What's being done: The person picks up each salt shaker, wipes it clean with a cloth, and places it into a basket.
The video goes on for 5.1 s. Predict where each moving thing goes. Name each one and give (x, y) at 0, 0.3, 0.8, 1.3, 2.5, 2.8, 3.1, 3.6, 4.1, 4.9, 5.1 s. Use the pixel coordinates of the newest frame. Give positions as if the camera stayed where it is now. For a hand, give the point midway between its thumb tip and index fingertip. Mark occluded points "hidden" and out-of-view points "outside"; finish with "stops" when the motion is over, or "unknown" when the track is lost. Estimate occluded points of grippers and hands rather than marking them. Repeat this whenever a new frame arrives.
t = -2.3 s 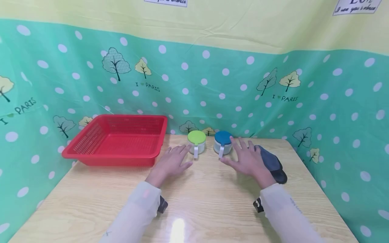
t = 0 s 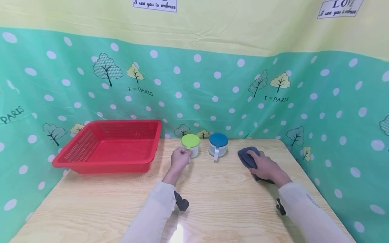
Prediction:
dark blue-gray cloth: (250, 159) (249, 158) (250, 157) (252, 152) (244, 134) (239, 133) (232, 133) (220, 136) (211, 135) stops
left hand: (187, 154) (185, 153) (182, 151) (180, 150) (179, 149) (178, 147) (179, 147) (179, 145) stops
right hand: (248, 161) (248, 161) (250, 160) (253, 156) (246, 139) (241, 138) (233, 139) (222, 142) (212, 141) (207, 144) (208, 145)

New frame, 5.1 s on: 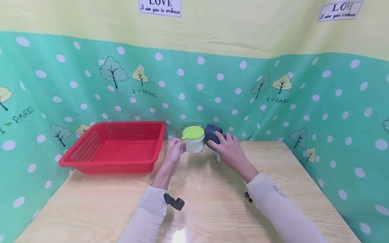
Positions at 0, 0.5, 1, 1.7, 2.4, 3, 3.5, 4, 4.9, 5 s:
dark blue-gray cloth: (212, 135) (211, 137) (206, 139) (200, 145) (194, 156) (195, 158) (195, 156) (200, 151) (210, 136) (211, 135)
right hand: (211, 145) (209, 149) (204, 150) (197, 158) (195, 166) (196, 166) (197, 161) (202, 155) (210, 144) (210, 144)

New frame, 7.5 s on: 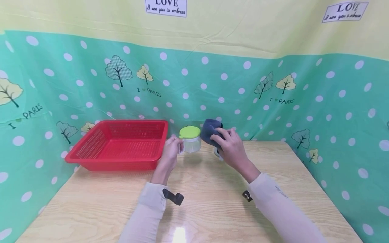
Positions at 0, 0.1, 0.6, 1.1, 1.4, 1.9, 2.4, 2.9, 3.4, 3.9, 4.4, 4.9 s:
dark blue-gray cloth: (210, 131) (210, 132) (208, 134) (204, 135) (201, 136) (198, 144) (197, 154) (195, 160) (194, 161) (195, 157) (201, 153) (203, 150)
right hand: (213, 141) (212, 141) (211, 143) (207, 144) (204, 145) (202, 153) (199, 163) (198, 167) (197, 169) (200, 163) (204, 157) (207, 154)

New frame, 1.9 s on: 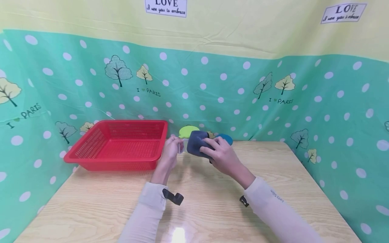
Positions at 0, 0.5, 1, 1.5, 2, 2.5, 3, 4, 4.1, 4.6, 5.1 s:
salt shaker with green lid: (187, 135) (189, 137) (191, 137) (190, 135) (191, 135) (191, 134) (191, 134) (196, 141) stops
dark blue-gray cloth: (198, 144) (196, 154) (194, 160) (193, 161) (195, 157) (200, 153) (202, 150) (213, 139) (213, 139) (212, 136) (212, 133)
right hand: (201, 153) (199, 163) (198, 167) (196, 169) (199, 163) (204, 157) (206, 154) (210, 147) (210, 147) (211, 145) (212, 143)

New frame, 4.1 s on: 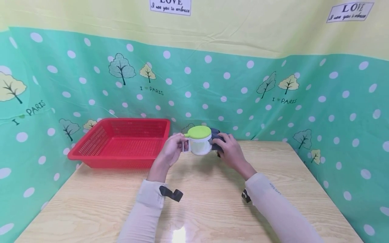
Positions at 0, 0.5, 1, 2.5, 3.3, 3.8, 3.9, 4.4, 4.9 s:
dark blue-gray cloth: (216, 138) (215, 135) (215, 133) (218, 124) (213, 125) (207, 127) (206, 127) (203, 129) (202, 128)
right hand: (213, 146) (214, 144) (215, 142) (220, 133) (215, 134) (209, 137) (208, 137) (206, 139) (205, 138)

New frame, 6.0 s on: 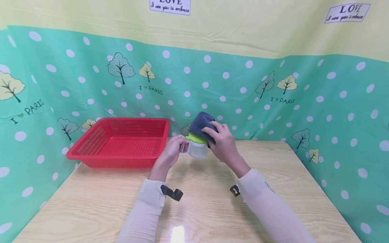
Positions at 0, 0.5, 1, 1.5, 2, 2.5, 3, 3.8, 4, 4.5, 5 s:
salt shaker with green lid: (198, 144) (196, 145) (196, 144) (200, 144) (200, 145) (196, 144) (195, 144) (189, 132) (194, 131) (196, 136) (196, 140)
dark blue-gray cloth: (202, 126) (199, 128) (204, 129) (212, 125) (204, 124) (199, 126) (200, 129) (198, 141) (199, 145) (200, 151) (204, 155)
right hand: (203, 135) (200, 138) (207, 140) (213, 134) (205, 131) (200, 136) (203, 140) (202, 152) (203, 155) (204, 162) (209, 165)

